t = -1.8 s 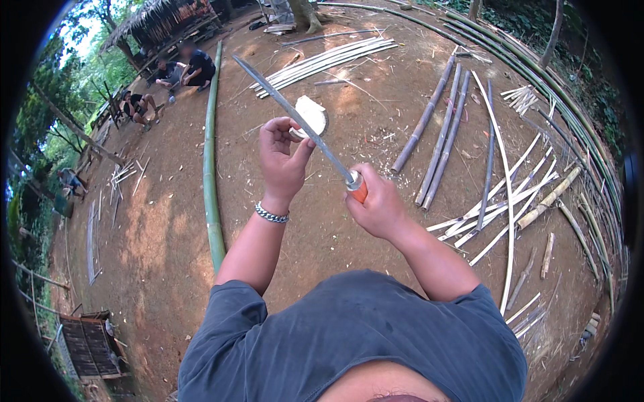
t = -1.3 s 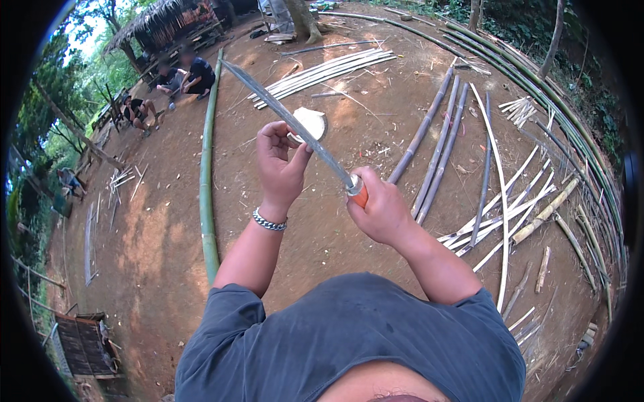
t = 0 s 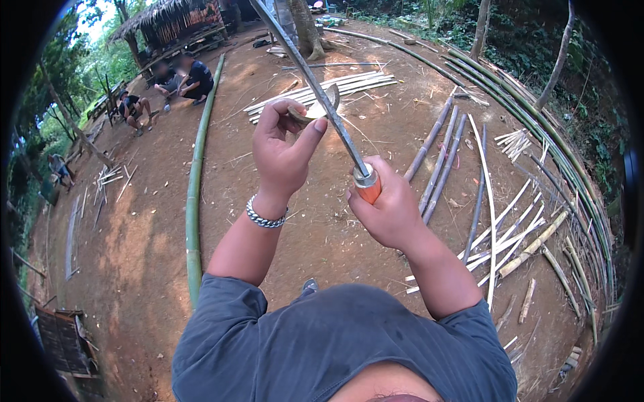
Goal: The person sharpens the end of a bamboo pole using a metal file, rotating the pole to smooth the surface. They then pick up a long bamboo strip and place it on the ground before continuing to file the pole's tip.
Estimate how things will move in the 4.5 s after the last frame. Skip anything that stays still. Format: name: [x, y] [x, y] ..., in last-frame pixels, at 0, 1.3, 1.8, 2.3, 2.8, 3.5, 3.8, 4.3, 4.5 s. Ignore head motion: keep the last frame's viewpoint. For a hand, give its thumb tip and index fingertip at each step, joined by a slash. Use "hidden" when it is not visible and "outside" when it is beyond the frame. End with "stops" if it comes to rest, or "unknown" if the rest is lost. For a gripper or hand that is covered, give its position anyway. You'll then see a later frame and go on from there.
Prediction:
machete with orange handle: [324, 100] [363, 131] [341, 112] [332, 59] [348, 47] [336, 24] [301, 14] [291, 68] [277, 47]
split bamboo length with dark skin: [317, 107] [302, 136] [285, 130] [303, 64] [326, 38] [314, 22] [275, 49] [255, 57] [236, 56]
left hand: [322, 121]/[304, 110] [416, 97]/[426, 30] [412, 85]/[423, 29] [280, 44]/[277, 32] [320, 39]/[313, 37] [306, 19]/[303, 24] outside unknown
right hand: [350, 193]/[359, 172] [368, 174]/[374, 160] [351, 161]/[358, 150] [341, 128]/[349, 119] [353, 97]/[364, 95] [352, 66]/[362, 63] [306, 56]/[319, 48] [289, 98]/[296, 94] [285, 77]/[294, 72]

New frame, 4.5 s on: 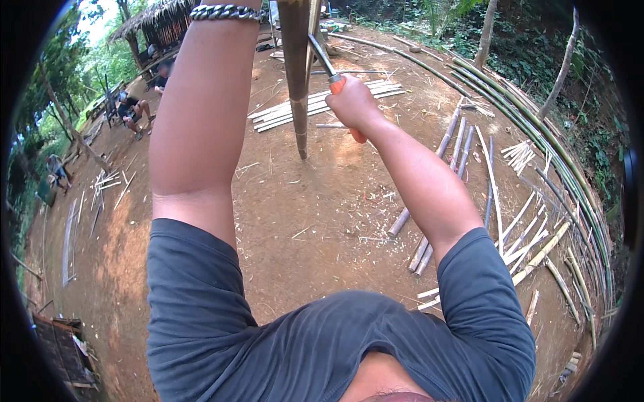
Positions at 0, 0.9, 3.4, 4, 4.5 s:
machete with orange handle: [325, 60] [377, 12] [452, 68] [368, 128] [347, 113]
split bamboo length with dark skin: [296, 70] hidden [391, 109] hidden hidden
long pale bamboo strip: [314, 25] [314, 25] [411, 66] [377, 75] [352, 70]
right hand: [334, 98]/[342, 92] [373, 54]/[385, 50] [472, 98]/[476, 97] [364, 150]/[369, 147] [344, 135]/[350, 134]

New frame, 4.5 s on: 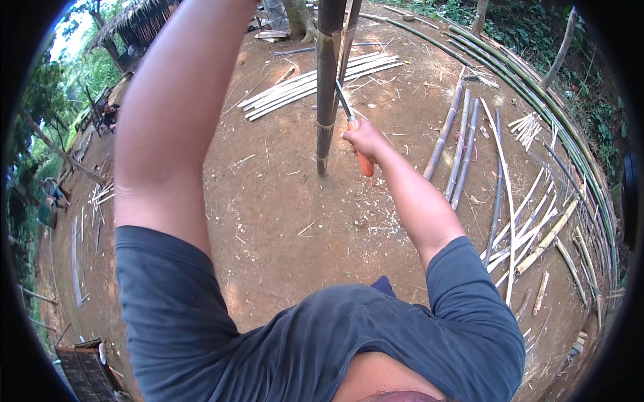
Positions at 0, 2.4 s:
machete with orange handle: [346, 107] [322, 118]
long pale bamboo strip: [346, 50] [319, 69]
right hand: [345, 135]/[352, 132] [317, 132]/[321, 134]

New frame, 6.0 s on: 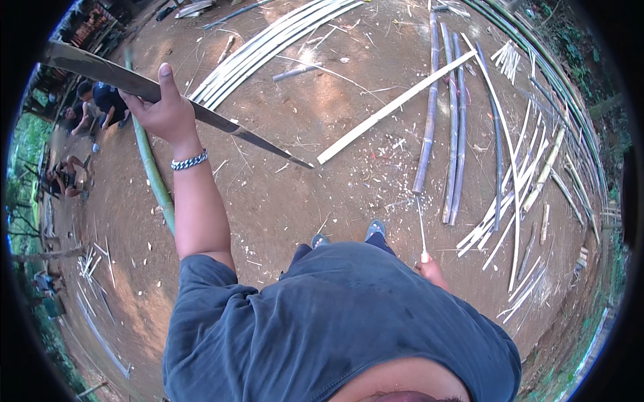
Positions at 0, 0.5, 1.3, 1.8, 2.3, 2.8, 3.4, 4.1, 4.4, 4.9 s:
machete with orange handle: [422, 229] [404, 202] [405, 129] [364, 126] [370, 137] [351, 109] [360, 131] [381, 151] [400, 181] [386, 198]
split bamboo length with dark skin: [206, 116] [157, 103] outside outside outside outside [265, 43] stops
long pale bamboo strip: [401, 100] [401, 100] [401, 100] [401, 100] [401, 100] [401, 100] [401, 100] [401, 100] [401, 100] [380, 115]
left hand: [168, 64]/[130, 77] [128, 48]/[90, 65] outside outside outside outside [275, 79]/[271, 73] [272, 99]/[265, 100] [321, 146]/[315, 143] [339, 156]/[334, 146]
right hand: [415, 267]/[420, 266] [417, 237]/[421, 233] [403, 160]/[407, 163] [357, 156]/[364, 160] [355, 162]/[362, 169] [339, 134]/[348, 143] [349, 160]/[358, 165] [381, 174]/[388, 177] [392, 202]/[397, 204] [379, 214]/[384, 218]

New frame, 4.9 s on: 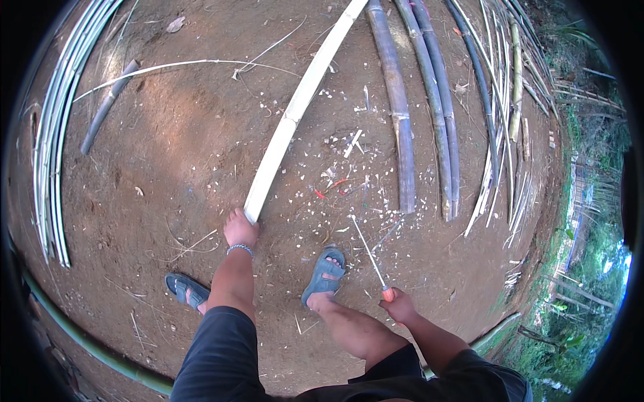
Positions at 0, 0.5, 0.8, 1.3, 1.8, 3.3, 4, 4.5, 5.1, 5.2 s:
machete with orange handle: [372, 259] [308, 248] [268, 273] [189, 298] [170, 337] [417, 362] [456, 306] [473, 272] stops
long pale bamboo strip: [295, 111] [272, 92] [132, 149] [29, 159] hidden [63, 101] stops
thick purple-brown bamboo pole: [396, 95] [396, 95] [396, 95] [396, 95] [396, 95] [396, 95] [396, 95] [396, 95] [408, 108] [408, 111]
left hand: [258, 226]/[240, 210] [210, 282]/[188, 263] [160, 385]/[143, 370] unknown
right hand: [380, 303]/[386, 297] [319, 304]/[327, 301] [303, 333]/[316, 328] [249, 367]/[262, 358] outside/[263, 401] [396, 397]/[397, 395] [439, 381]/[437, 384] [474, 314]/[474, 315] [478, 303]/[479, 303] [479, 303]/[480, 303]

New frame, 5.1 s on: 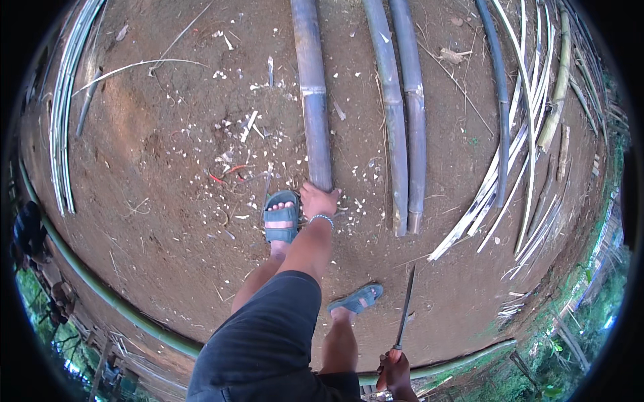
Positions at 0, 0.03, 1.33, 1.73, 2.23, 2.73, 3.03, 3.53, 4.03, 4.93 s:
machete with orange handle: [404, 314] [405, 314] [446, 357] outside outside outside outside outside outside outside
thick purple-brown bamboo pole: [312, 80] [312, 83] outside outside outside outside outside outside outside outside
left hand: [336, 192]/[311, 187] [336, 191]/[310, 187] outside outside outside unknown
right hand: [382, 357]/[387, 357] [384, 357]/[388, 356] [438, 375]/[446, 367] outside outside outside outside outside outside outside

